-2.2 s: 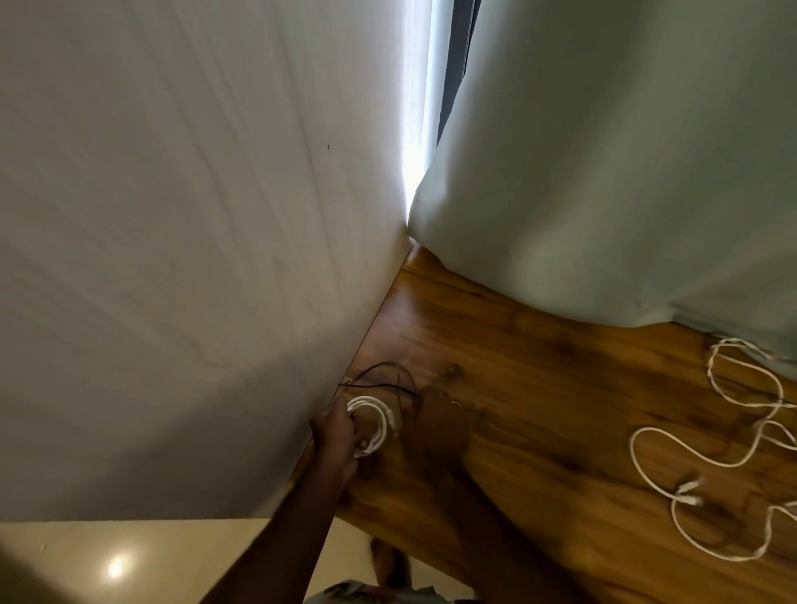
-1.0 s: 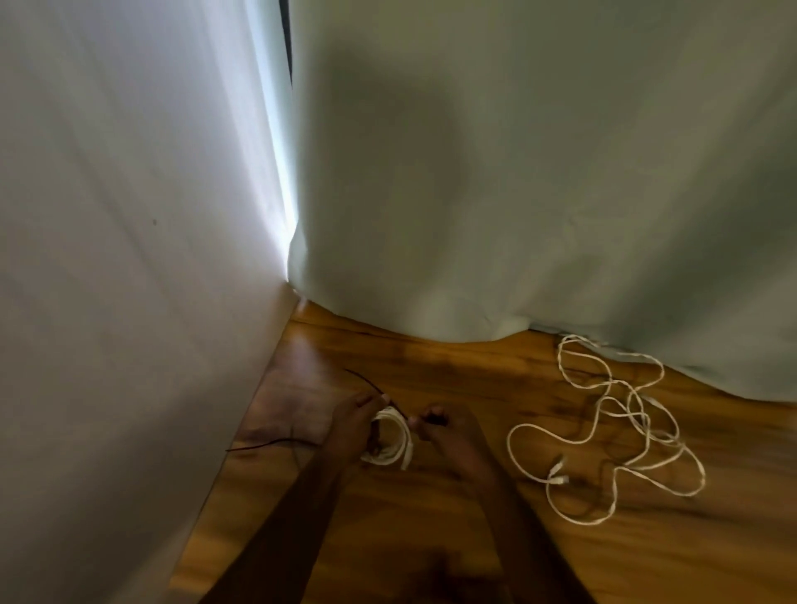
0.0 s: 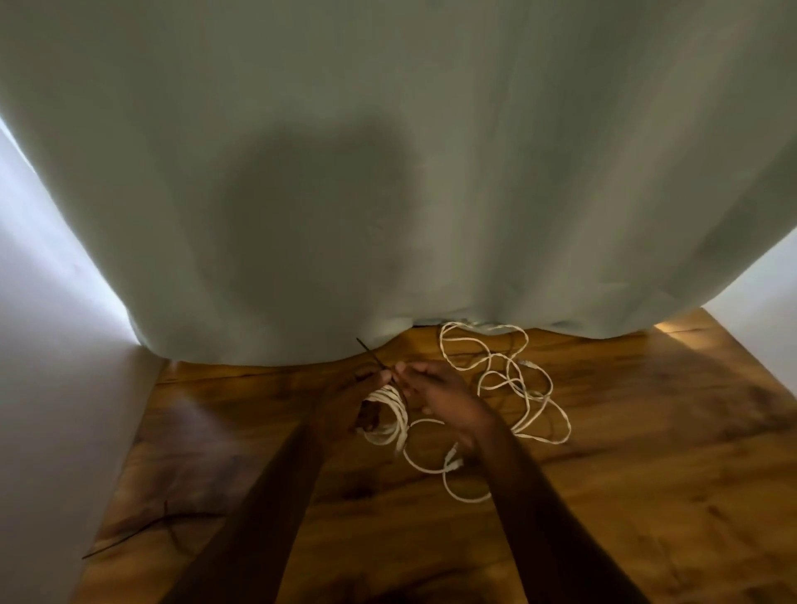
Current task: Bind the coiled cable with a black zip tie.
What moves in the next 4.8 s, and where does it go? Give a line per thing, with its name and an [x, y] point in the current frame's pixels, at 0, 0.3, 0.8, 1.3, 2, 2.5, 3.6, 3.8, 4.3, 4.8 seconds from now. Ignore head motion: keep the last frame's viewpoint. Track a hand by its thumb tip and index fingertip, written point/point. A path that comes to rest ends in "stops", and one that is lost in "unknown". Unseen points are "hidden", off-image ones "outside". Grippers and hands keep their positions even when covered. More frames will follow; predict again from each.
coiled white cable: [386, 416] [392, 401] [373, 368] [389, 344] [400, 351] [406, 360] [385, 362] [387, 371] [404, 389] [413, 385]
black zip tie: [384, 366] [395, 350] [416, 351] [393, 369] [396, 359] [400, 344] [375, 334] [386, 343] [403, 359] [412, 348]
left hand: [392, 374]/[392, 382] [400, 364]/[404, 370] [353, 334]/[368, 349] [361, 326]/[368, 328] [384, 333]/[393, 337] [399, 346]/[408, 353] [370, 336]/[377, 347] [376, 346]/[382, 357] [400, 355]/[404, 372] [412, 345]/[423, 349]
right hand: [399, 363]/[386, 373] [396, 351]/[388, 347] [412, 342]/[411, 341] [394, 365]/[387, 364] [399, 372]/[397, 366] [402, 371]/[401, 363] [415, 377]/[396, 368] [410, 346]/[399, 349] [405, 326]/[399, 326] [417, 320]/[410, 323]

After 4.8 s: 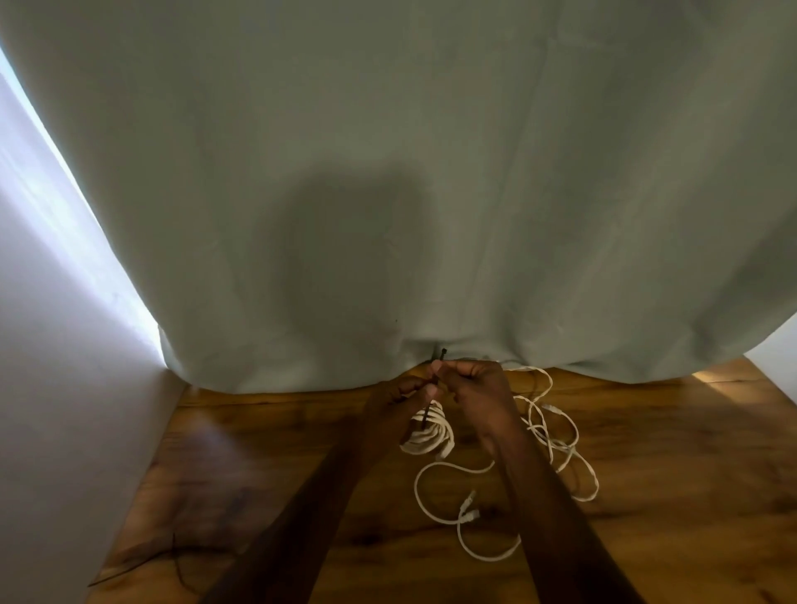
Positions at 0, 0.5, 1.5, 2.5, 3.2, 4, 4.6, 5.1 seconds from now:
coiled white cable: [430, 431] [426, 432] [433, 440] [432, 448] [431, 448] [419, 457] [421, 468] [430, 469]
black zip tie: [430, 392] [425, 396] [452, 402] [444, 421] [443, 421] [434, 434] [446, 412] [442, 437]
left hand: [430, 389]/[441, 393] [424, 392]/[435, 402] [435, 401]/[447, 407] [437, 407]/[446, 413] [442, 407]/[451, 409] [441, 417]/[440, 430] [433, 430]/[426, 452] [446, 425]/[444, 440]
right hand: [436, 363]/[428, 365] [451, 376]/[464, 363] [462, 374]/[462, 364] [455, 403]/[450, 388] [452, 406]/[448, 389] [442, 413]/[435, 407] [484, 375]/[477, 377] [453, 419]/[444, 413]

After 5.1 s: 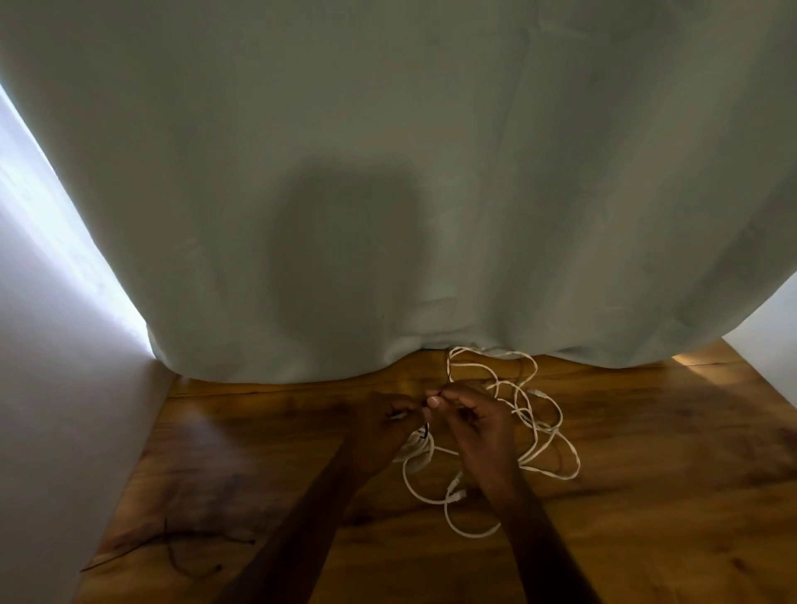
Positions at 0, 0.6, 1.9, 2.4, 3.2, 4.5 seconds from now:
coiled white cable: [416, 448] [439, 470] [447, 483] [443, 473] [469, 491] [425, 476]
black zip tie: [427, 417] [458, 394] [462, 402] [479, 397] [490, 428] [420, 500]
left hand: [430, 406]/[429, 420] [437, 429]/[443, 418] [437, 445]/[441, 440] [451, 451]/[456, 442] [473, 460]/[475, 460] [413, 438]/[418, 442]
right hand: [437, 399]/[428, 393] [460, 389]/[453, 391] [462, 401]/[438, 415] [476, 395]/[459, 426] [500, 390]/[484, 424] [428, 470]/[426, 477]

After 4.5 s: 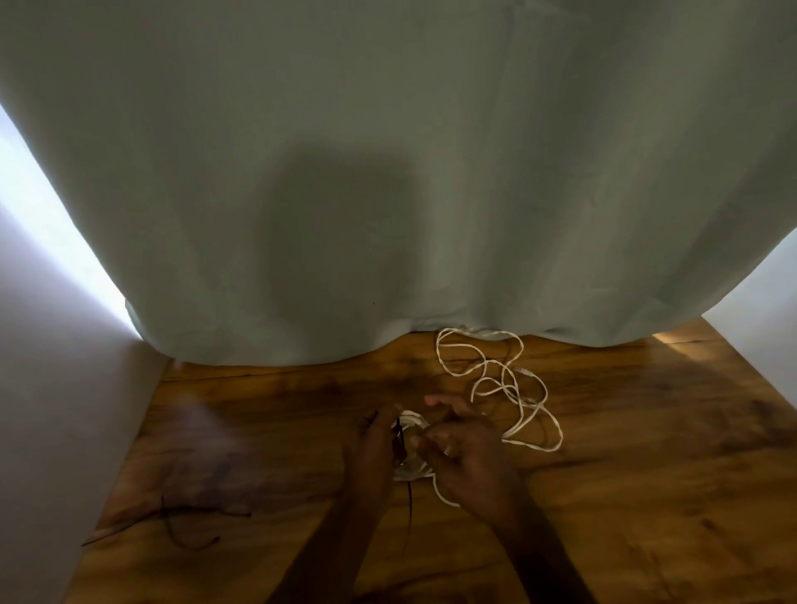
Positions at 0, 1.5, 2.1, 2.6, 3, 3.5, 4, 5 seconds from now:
coiled white cable: [411, 445] [427, 443] [428, 459] [422, 457] [420, 438] [410, 416] [413, 405] [426, 444]
black zip tie: [406, 467] [438, 387] [428, 419] [420, 423] [410, 420] [410, 406] [418, 393] [428, 421]
left hand: [399, 410]/[405, 413] [425, 418]/[424, 417] [430, 425]/[432, 431] [420, 427]/[423, 430] [407, 402]/[412, 420] [408, 396]/[418, 401] [414, 392]/[418, 377] [429, 420]/[436, 409]
right hand: [413, 437]/[411, 445] [441, 381]/[422, 383] [436, 411]/[423, 398] [430, 423]/[415, 416] [433, 411]/[429, 408] [412, 426]/[403, 428] [416, 411]/[410, 427] [431, 419]/[420, 425]

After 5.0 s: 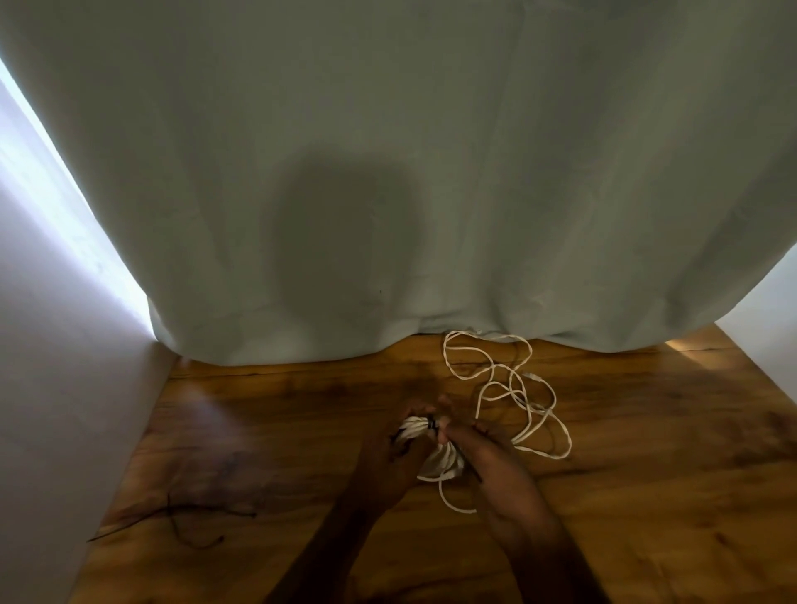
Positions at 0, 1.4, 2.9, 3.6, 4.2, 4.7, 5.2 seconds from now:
coiled white cable: [433, 451] [444, 462] [425, 438] [418, 438] [427, 443] stops
black zip tie: [436, 427] [441, 433] [424, 412] [418, 416] [429, 419] stops
left hand: [438, 427]/[445, 415] [444, 436]/[451, 426] [427, 416]/[432, 413] [419, 420]/[423, 419] [427, 403]/[436, 423] [428, 403]/[438, 427] [430, 403]/[431, 428]
right hand: [440, 425]/[428, 432] [441, 435]/[427, 424] [433, 444]/[421, 444] [420, 431]/[408, 433] [441, 442]/[426, 428] [441, 423]/[425, 418] [442, 424]/[426, 419]

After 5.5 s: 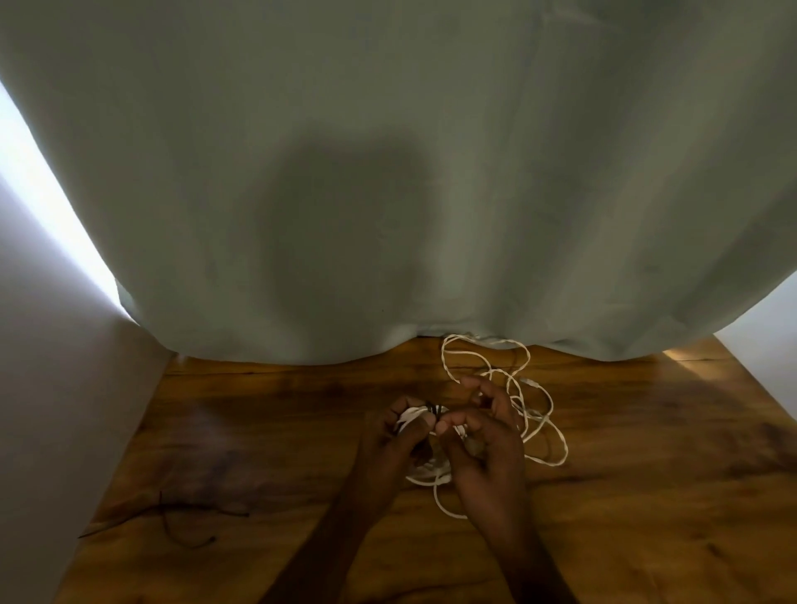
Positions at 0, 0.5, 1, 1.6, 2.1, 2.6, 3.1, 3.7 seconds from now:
coiled white cable: [431, 443] [440, 441] [433, 452] [439, 456] [432, 452] [429, 452] [444, 459] [431, 450]
left hand: [436, 412]/[437, 424] [442, 402]/[448, 417] [433, 401]/[441, 422] [440, 404]/[457, 420] [433, 402]/[449, 421] [426, 402]/[436, 423] [430, 414]/[437, 428] [423, 404]/[425, 428]
right hand: [436, 420]/[433, 424] [453, 417]/[450, 413] [441, 443]/[448, 447] [443, 443]/[449, 446] [445, 449]/[453, 429] [441, 425]/[444, 419] [443, 431]/[461, 423] [442, 437]/[436, 423]

